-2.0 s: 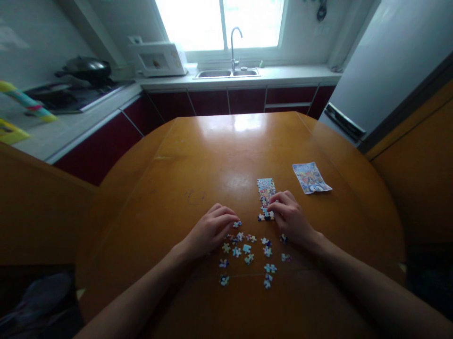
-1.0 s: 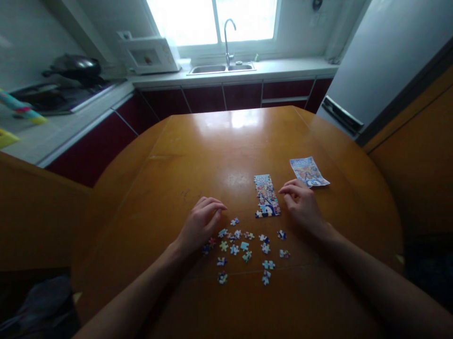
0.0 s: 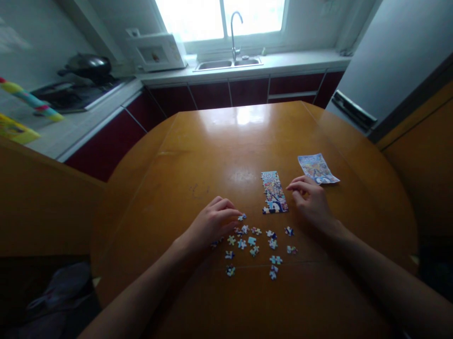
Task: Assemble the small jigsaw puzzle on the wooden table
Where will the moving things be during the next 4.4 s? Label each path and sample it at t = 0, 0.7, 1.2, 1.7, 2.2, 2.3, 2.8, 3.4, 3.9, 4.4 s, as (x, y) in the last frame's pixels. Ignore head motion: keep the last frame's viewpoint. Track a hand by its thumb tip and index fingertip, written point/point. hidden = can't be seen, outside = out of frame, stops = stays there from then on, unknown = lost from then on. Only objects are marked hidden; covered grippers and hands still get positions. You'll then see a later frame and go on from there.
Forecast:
dark blue and white puzzle piece: (271, 234) (271, 234) (271, 234) (271, 233) (271, 232) (270, 228) (264, 209) stops
left hand: (238, 223)/(243, 218) (236, 216)/(238, 213) (245, 231)/(245, 230) (241, 220)/(245, 223) (240, 219)/(245, 219) (241, 219)/(246, 218) (245, 218)/(250, 214) (244, 216)/(250, 214) stops
right hand: (294, 190)/(288, 193) (294, 189)/(288, 192) (294, 189)/(288, 192) (272, 236)/(266, 240) (273, 233)/(271, 234) (272, 227)/(270, 228) (266, 205)/(265, 205) (273, 206)/(263, 211) (273, 204)/(264, 208) (277, 203)/(267, 208)

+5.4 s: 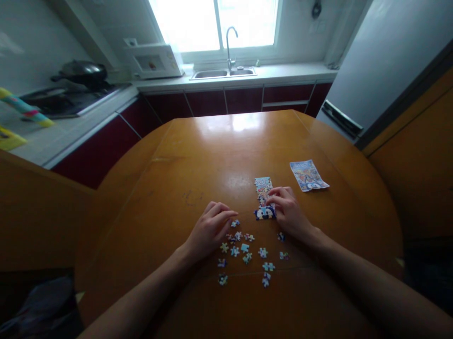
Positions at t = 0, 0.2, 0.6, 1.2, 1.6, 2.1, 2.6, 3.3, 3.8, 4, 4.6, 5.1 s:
dark blue puzzle piece with pale patch: (282, 236) (282, 236) (282, 236) (282, 236) (281, 236) (276, 235) (270, 210) (257, 207) stops
left hand: (232, 220)/(239, 216) (231, 219)/(238, 216) (231, 219)/(237, 216) (224, 213)/(231, 212) (226, 214)/(232, 213) (228, 215)/(234, 214) (245, 214)/(252, 213) (247, 214)/(258, 210) (248, 214)/(257, 211) (249, 214)/(259, 210) (252, 216)/(260, 209) (245, 205)/(251, 204)
right hand: (276, 205)/(265, 208) (273, 209)/(262, 213) (288, 197)/(275, 197) (281, 204)/(275, 206) (293, 237)/(288, 239) (285, 236)/(283, 238) (276, 216)/(274, 218) (261, 209)/(261, 209) (263, 206)/(259, 209) (264, 209)/(258, 211) (269, 195)/(263, 196) (272, 191)/(266, 193)

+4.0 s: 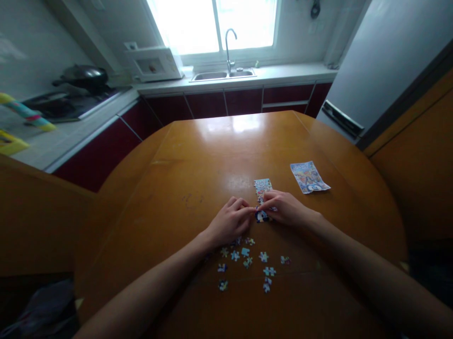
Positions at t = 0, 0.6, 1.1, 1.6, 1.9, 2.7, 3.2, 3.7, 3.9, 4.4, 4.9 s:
left hand: (250, 218)/(259, 213) (252, 220)/(261, 212) (245, 208)/(252, 208) (251, 219)/(260, 214) (244, 211)/(252, 207) (243, 207)/(249, 205) (241, 206)/(248, 205) (229, 195)/(232, 193) stops
right hand: (265, 212)/(258, 214) (270, 197)/(264, 199) (272, 194)/(266, 196) (278, 192)/(271, 193) (281, 191)/(275, 193) (284, 220)/(285, 222) (283, 206)/(288, 212) stops

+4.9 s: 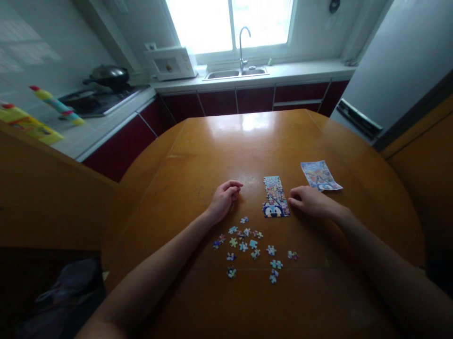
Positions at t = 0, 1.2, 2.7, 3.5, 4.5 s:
right hand: (290, 201)/(296, 206) (282, 203)/(278, 205) (276, 196)/(270, 196) (288, 186)/(285, 179) (288, 187)/(284, 181)

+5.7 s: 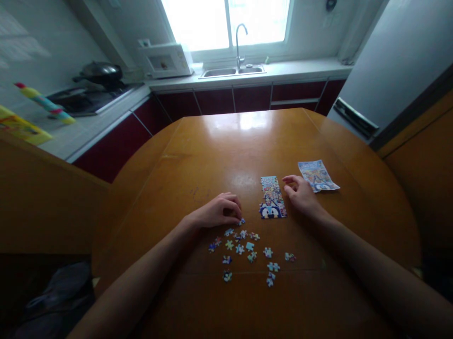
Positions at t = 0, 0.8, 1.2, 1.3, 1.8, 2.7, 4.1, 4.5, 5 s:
purple multicolored puzzle piece: (236, 236) (236, 236) (236, 236) (236, 236) (236, 236) (236, 236) (261, 196) (261, 199) (262, 200)
left hand: (241, 224)/(240, 221) (240, 216)/(246, 213) (240, 211)/(245, 211) (240, 211)/(244, 211) (240, 209)/(243, 210) (239, 210)/(243, 210) (258, 198)/(257, 199) (259, 200)/(261, 200) (260, 201)/(261, 201)
right hand: (286, 186)/(282, 181) (284, 188)/(280, 183) (257, 218)/(251, 219) (249, 238)/(242, 237) (238, 266)/(229, 261) (296, 183)/(291, 181) (292, 184)/(289, 181) stops

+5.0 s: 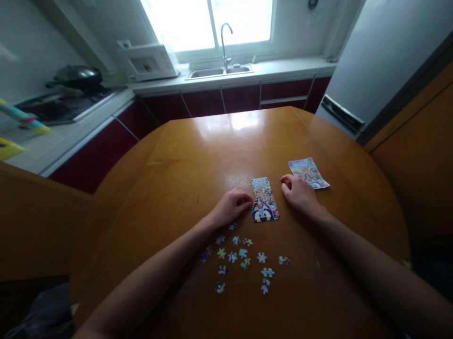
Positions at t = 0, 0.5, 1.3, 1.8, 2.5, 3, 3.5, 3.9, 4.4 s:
light blue and pink puzzle piece: (236, 240) (236, 240) (236, 240) (236, 240) (236, 240) (236, 240) (235, 240) (235, 239) (256, 198)
left hand: (252, 204)/(253, 205) (249, 207)/(258, 207) (244, 205)/(255, 208) (243, 204)/(254, 207) (242, 207)/(258, 207) (238, 199)/(248, 194) (237, 194)/(244, 191) (236, 194)/(244, 191) (251, 204)/(254, 200)
right hand: (283, 184)/(281, 183) (283, 184)/(281, 182) (283, 184)/(281, 182) (283, 184)/(281, 182) (283, 184)/(281, 182) (277, 188)/(273, 186) (238, 245)/(237, 246) (238, 242)/(239, 247) (260, 200)/(256, 199)

